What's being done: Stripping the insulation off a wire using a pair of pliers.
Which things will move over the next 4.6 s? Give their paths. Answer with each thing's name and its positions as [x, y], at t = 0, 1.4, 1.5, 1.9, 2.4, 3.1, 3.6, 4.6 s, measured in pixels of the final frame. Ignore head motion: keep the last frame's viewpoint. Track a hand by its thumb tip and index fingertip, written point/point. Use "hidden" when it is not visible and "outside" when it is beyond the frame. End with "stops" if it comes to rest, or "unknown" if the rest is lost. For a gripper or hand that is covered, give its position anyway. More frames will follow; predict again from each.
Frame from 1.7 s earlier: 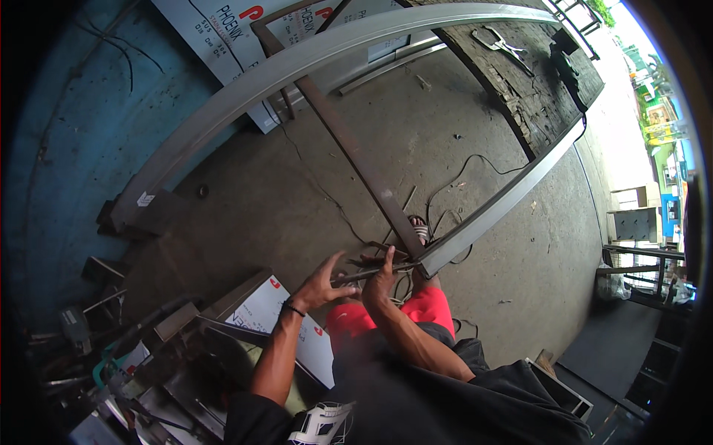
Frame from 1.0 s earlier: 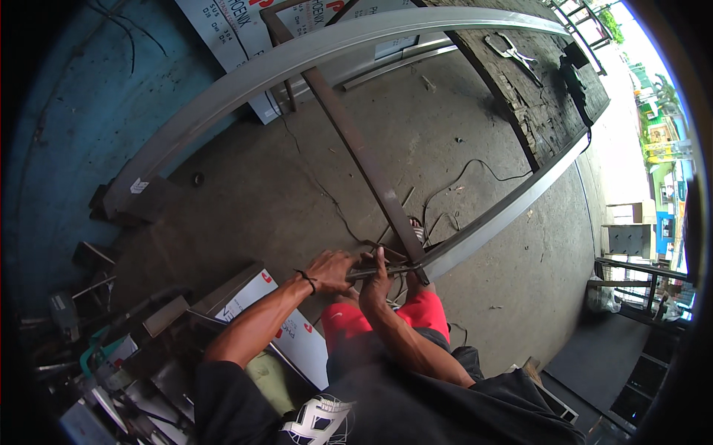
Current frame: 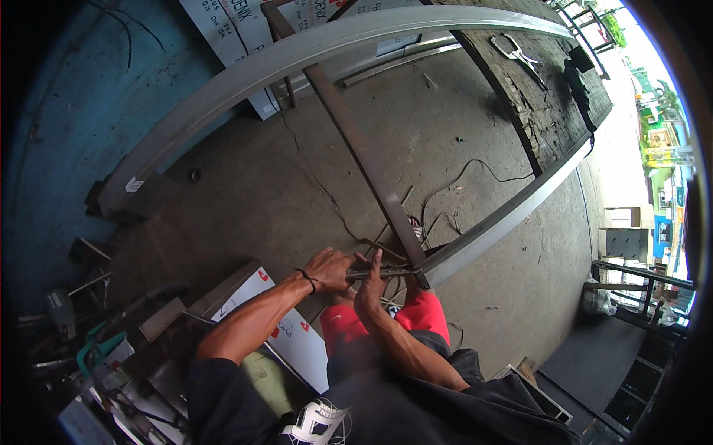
dark metal locking pliers: [383, 273] [373, 279] [369, 284] [364, 278] [482, 251] [528, 257] stops
left hand: [350, 284]/[354, 263] [315, 281]/[328, 292] [312, 289]/[324, 299] [321, 350]/[317, 352] [395, 342]/[388, 345] [443, 343]/[411, 340] [439, 338]/[413, 336] [447, 342]/[418, 343]
right hand: [380, 249]/[362, 255] [368, 265]/[364, 268] [364, 268]/[359, 274] [356, 269]/[345, 283] [497, 248]/[471, 240] [548, 264]/[526, 248] [549, 275]/[526, 253] [552, 269]/[528, 257]

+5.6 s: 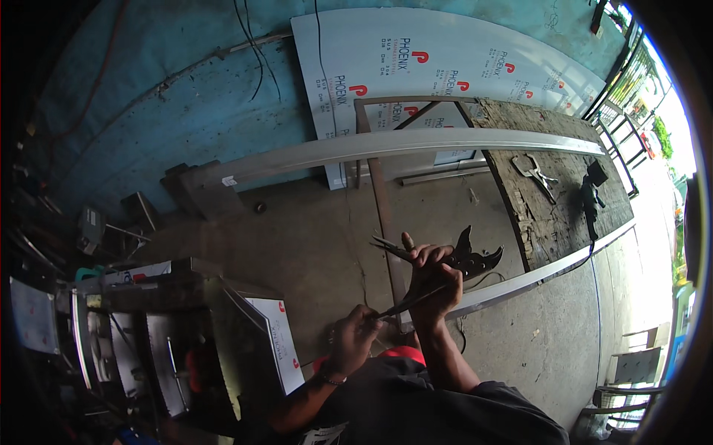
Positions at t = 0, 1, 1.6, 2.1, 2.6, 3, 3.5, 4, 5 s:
dark metal locking pliers: [446, 270] [371, 324] [378, 318] [376, 319] stops
left hand: [381, 320]/[373, 314] [341, 331]/[356, 310] [350, 314]/[356, 303] [351, 310]/[349, 306] [335, 295]/[331, 314] [339, 297]/[328, 315] [336, 293]/[327, 310] [352, 299]/[343, 308] [336, 298]/[329, 313]
right hand: [448, 267]/[435, 260] [377, 312]/[367, 306] [386, 310]/[378, 303] [383, 309]/[376, 305] [369, 305]/[369, 302] [369, 305]/[368, 302] [372, 306]/[374, 302] [373, 312]/[376, 304] [375, 311]/[376, 301]

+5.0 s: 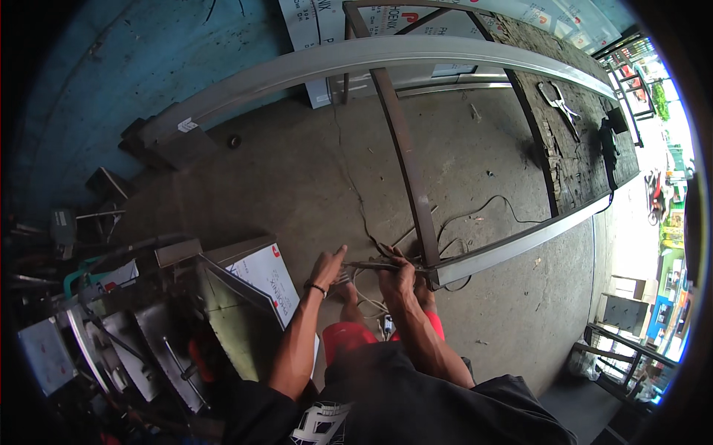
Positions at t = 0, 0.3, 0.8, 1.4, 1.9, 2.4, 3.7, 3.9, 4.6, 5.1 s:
dark metal locking pliers: [389, 267] [387, 266] [388, 267] [389, 266] [392, 269] [392, 268] [401, 273] [402, 273] [401, 276] [401, 280]
left hand: [345, 245]/[338, 265] [340, 241]/[337, 261] [344, 245]/[334, 268] [348, 247]/[343, 265] [350, 252]/[347, 272] [353, 248]/[346, 267] [366, 278]/[395, 246] [368, 274]/[396, 250] [378, 282]/[390, 260] [379, 288]/[385, 268]
right hand: [393, 258]/[391, 244] [393, 257]/[391, 243] [393, 258]/[391, 244] [394, 258]/[396, 244] [395, 261]/[398, 248] [390, 265]/[391, 258] [395, 264]/[405, 251] [396, 264]/[405, 253] [402, 267]/[409, 265] [401, 274]/[407, 268]

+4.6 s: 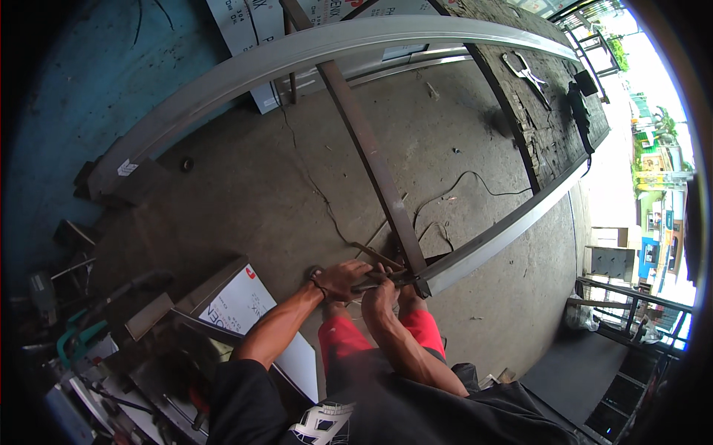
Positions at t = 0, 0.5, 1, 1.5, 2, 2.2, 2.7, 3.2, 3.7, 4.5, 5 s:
dark metal locking pliers: [385, 281] [386, 285] [385, 286] [384, 285] [384, 286] [385, 286] [384, 285] [386, 280] [378, 287] [351, 274] [356, 275]
left hand: [362, 293]/[371, 269] [365, 298]/[367, 276] [367, 295]/[366, 284] [369, 293]/[366, 282] [366, 297]/[356, 292] [367, 297]/[357, 293] [366, 298]/[358, 290] [369, 292]/[362, 282] [357, 299]/[349, 294] [317, 327]/[309, 323] [310, 320]/[309, 322]
right hand: [384, 272]/[391, 268] [384, 279]/[390, 271] [375, 275]/[372, 273] [377, 272]/[372, 275] [421, 327]/[427, 302] [447, 291]/[443, 263] [448, 283]/[441, 266] [447, 283]/[441, 257] [449, 289]/[450, 258] [346, 268]/[333, 268] [350, 270]/[332, 268]

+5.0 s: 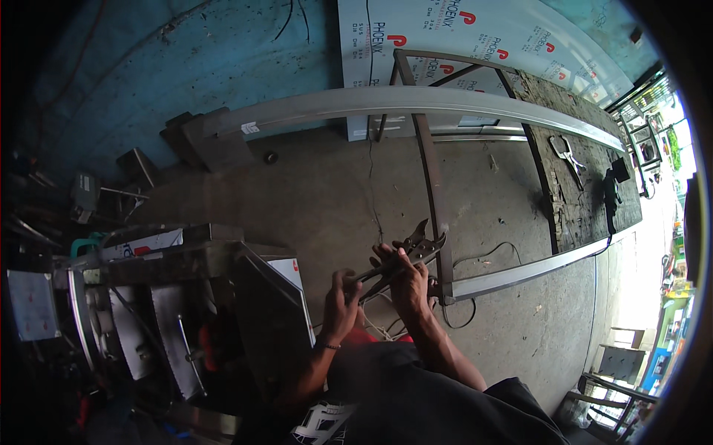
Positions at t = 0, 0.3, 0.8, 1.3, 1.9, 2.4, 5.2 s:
dark metal locking pliers: [405, 257] [402, 258] [395, 257] [400, 260] [406, 262] [402, 289] [402, 285]
left hand: [360, 281]/[355, 287] [370, 285]/[361, 292] [331, 263]/[332, 266] [357, 291]/[350, 288] [353, 292]/[362, 298] [354, 303]/[359, 307] [352, 301]/[348, 302]
right hand: [403, 250]/[390, 248] [395, 260]/[390, 272] [394, 261]/[386, 268] [397, 258]/[383, 262] [402, 263]/[390, 267] [398, 290]/[395, 288] [388, 281]/[381, 283]

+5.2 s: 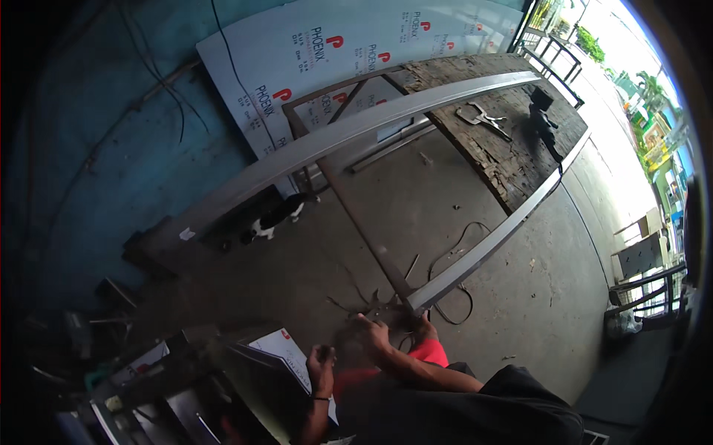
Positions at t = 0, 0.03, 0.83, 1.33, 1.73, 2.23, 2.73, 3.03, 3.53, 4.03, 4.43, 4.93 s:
dark metal locking pliers: [373, 316] [372, 317] [367, 317] [369, 317] [371, 316] [371, 319] [372, 319] [373, 320] [384, 333] [395, 320] stops
left hand: [332, 349]/[330, 351] [332, 349]/[330, 352] [331, 348]/[337, 356] [330, 350]/[343, 364] [331, 348]/[341, 357] [329, 347]/[338, 352] [335, 346]/[345, 351] [335, 342]/[330, 337] [374, 352]/[378, 327] [377, 342]/[386, 316] [382, 330]/[387, 316] [383, 328]/[385, 319]
right hand: [359, 318]/[354, 322] [361, 318]/[355, 321] [364, 319]/[364, 322] [366, 318]/[358, 320] [368, 316]/[366, 316] [367, 319]/[364, 322] [368, 318]/[369, 317] [368, 321]/[368, 324] [380, 327]/[379, 328] [387, 321]/[387, 319] [389, 318]/[392, 319] [389, 314]/[390, 319]

